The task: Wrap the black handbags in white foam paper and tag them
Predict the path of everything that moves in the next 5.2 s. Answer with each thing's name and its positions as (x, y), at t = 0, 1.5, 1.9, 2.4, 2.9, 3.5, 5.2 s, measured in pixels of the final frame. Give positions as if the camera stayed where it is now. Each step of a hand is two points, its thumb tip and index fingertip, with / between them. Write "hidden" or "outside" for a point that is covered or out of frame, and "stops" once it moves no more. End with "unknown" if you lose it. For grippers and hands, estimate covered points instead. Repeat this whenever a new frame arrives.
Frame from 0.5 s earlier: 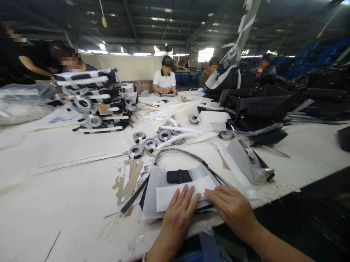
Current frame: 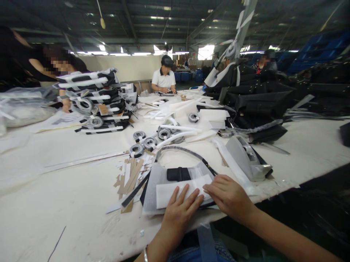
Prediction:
black handbag with white foam wrapping: (179, 188) (183, 188) (184, 189) (185, 188) (183, 188) (180, 186) (186, 185)
translucent wrapping strip: (207, 242) (207, 242) (205, 246) (216, 252) (207, 209) (204, 190) (207, 189)
left hand: (196, 208)/(203, 197) (196, 207)/(204, 197) (195, 207)/(204, 197) (196, 207)/(204, 198) (198, 209)/(203, 199) (194, 205)/(200, 197) (201, 203)/(204, 197)
right hand: (208, 192)/(202, 192) (215, 206)/(207, 195) (212, 238)/(200, 233) (228, 257)/(211, 249) (215, 207)/(202, 205) (202, 186)/(204, 191) (269, 148)/(262, 154)

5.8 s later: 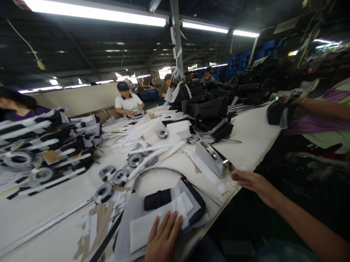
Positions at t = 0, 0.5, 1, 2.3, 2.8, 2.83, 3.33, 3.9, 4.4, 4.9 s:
black handbag with white foam wrapping: (161, 213) (160, 214) (160, 214) (157, 217) (160, 217) (160, 216) (163, 216) (162, 217) (163, 210) (168, 210)
translucent wrapping strip: (180, 207) (180, 209) (180, 209) (178, 212) (181, 212) (181, 212) (181, 212) (181, 212) (180, 203) (185, 197)
left hand: (171, 231)/(181, 217) (171, 232)/(181, 217) (167, 233)/(181, 217) (176, 231)/(181, 218) (179, 232)/(181, 219) (179, 232)/(181, 219) (181, 229)/(182, 221) (180, 230)/(182, 221) (182, 220)/(184, 220) (189, 218)/(189, 208)
right hand: (236, 171)/(232, 175) (233, 175)/(230, 175) (234, 173)/(233, 175) (202, 216)/(202, 216) (178, 206)/(178, 203) (178, 206)/(178, 203) (178, 204)/(179, 191) (180, 214)/(165, 186) (176, 198)/(167, 191) (199, 213)/(186, 207)

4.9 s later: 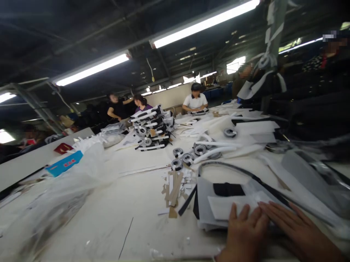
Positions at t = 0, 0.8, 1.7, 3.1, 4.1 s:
black handbag with white foam wrapping: (235, 204) (239, 202) (226, 191) (217, 180) (233, 210)
translucent wrapping strip: (260, 202) (259, 202) (246, 188) (229, 169) hidden
left hand: (266, 224)/(267, 215) (213, 220)/(222, 211) (206, 212)/(212, 198) (203, 202)/(200, 186) (220, 227)/(230, 221)
right hand: (281, 232)/(261, 214) (272, 240)/(255, 220) (277, 222)/(263, 213) (223, 218)/(212, 198) (214, 169)/(217, 167)

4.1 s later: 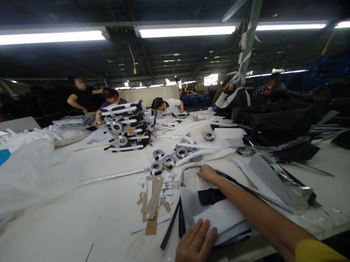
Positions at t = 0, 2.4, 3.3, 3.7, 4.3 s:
black handbag with white foam wrapping: (216, 215) (226, 217) (224, 215) (224, 215) (221, 217)
translucent wrapping strip: (192, 177) (185, 179) (201, 210) (205, 214) (204, 211)
right hand: (196, 172)/(198, 170) (188, 170)/(190, 172) (210, 227)/(204, 227) (217, 238)/(209, 233) (212, 203)/(204, 197)

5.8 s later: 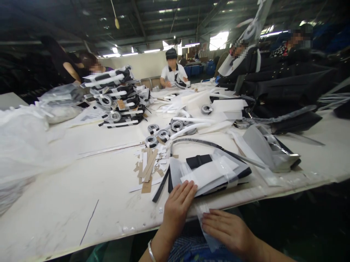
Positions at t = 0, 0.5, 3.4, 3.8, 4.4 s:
translucent wrapping strip: (209, 229) (202, 205) hidden (189, 177) (188, 176)
right hand: (215, 231)/(202, 226) (204, 200)/(195, 200) (307, 171)/(295, 172) (307, 171)/(301, 173) (274, 188)/(261, 184)

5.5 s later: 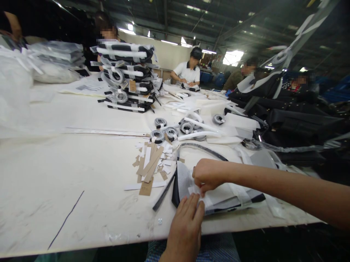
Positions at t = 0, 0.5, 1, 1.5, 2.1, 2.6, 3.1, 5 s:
black handbag with white foam wrapping: (216, 191) (216, 188) (216, 189) (212, 190) (217, 190) (228, 193) (219, 187) (231, 166)
translucent wrapping strip: (241, 195) (239, 190) (242, 195) hidden hidden (256, 186) (243, 181) hidden
translucent wrapping strip: (196, 192) (195, 191) (197, 190) (195, 190) (198, 188) (207, 197) (206, 196) hidden
left hand: (193, 217)/(204, 203) (203, 215)/(206, 204) (194, 220)/(207, 203) (193, 217)/(206, 203) (197, 219)/(211, 199) (197, 210)/(200, 194) (194, 178)/(181, 160) (234, 158)/(228, 164)
right hand: (203, 195)/(202, 189) (197, 190)/(199, 179) (193, 178)/(187, 158) (190, 184)/(186, 169) (191, 183)/(187, 169) (229, 179)/(219, 169) (246, 200)/(236, 186) (260, 149)/(259, 141)

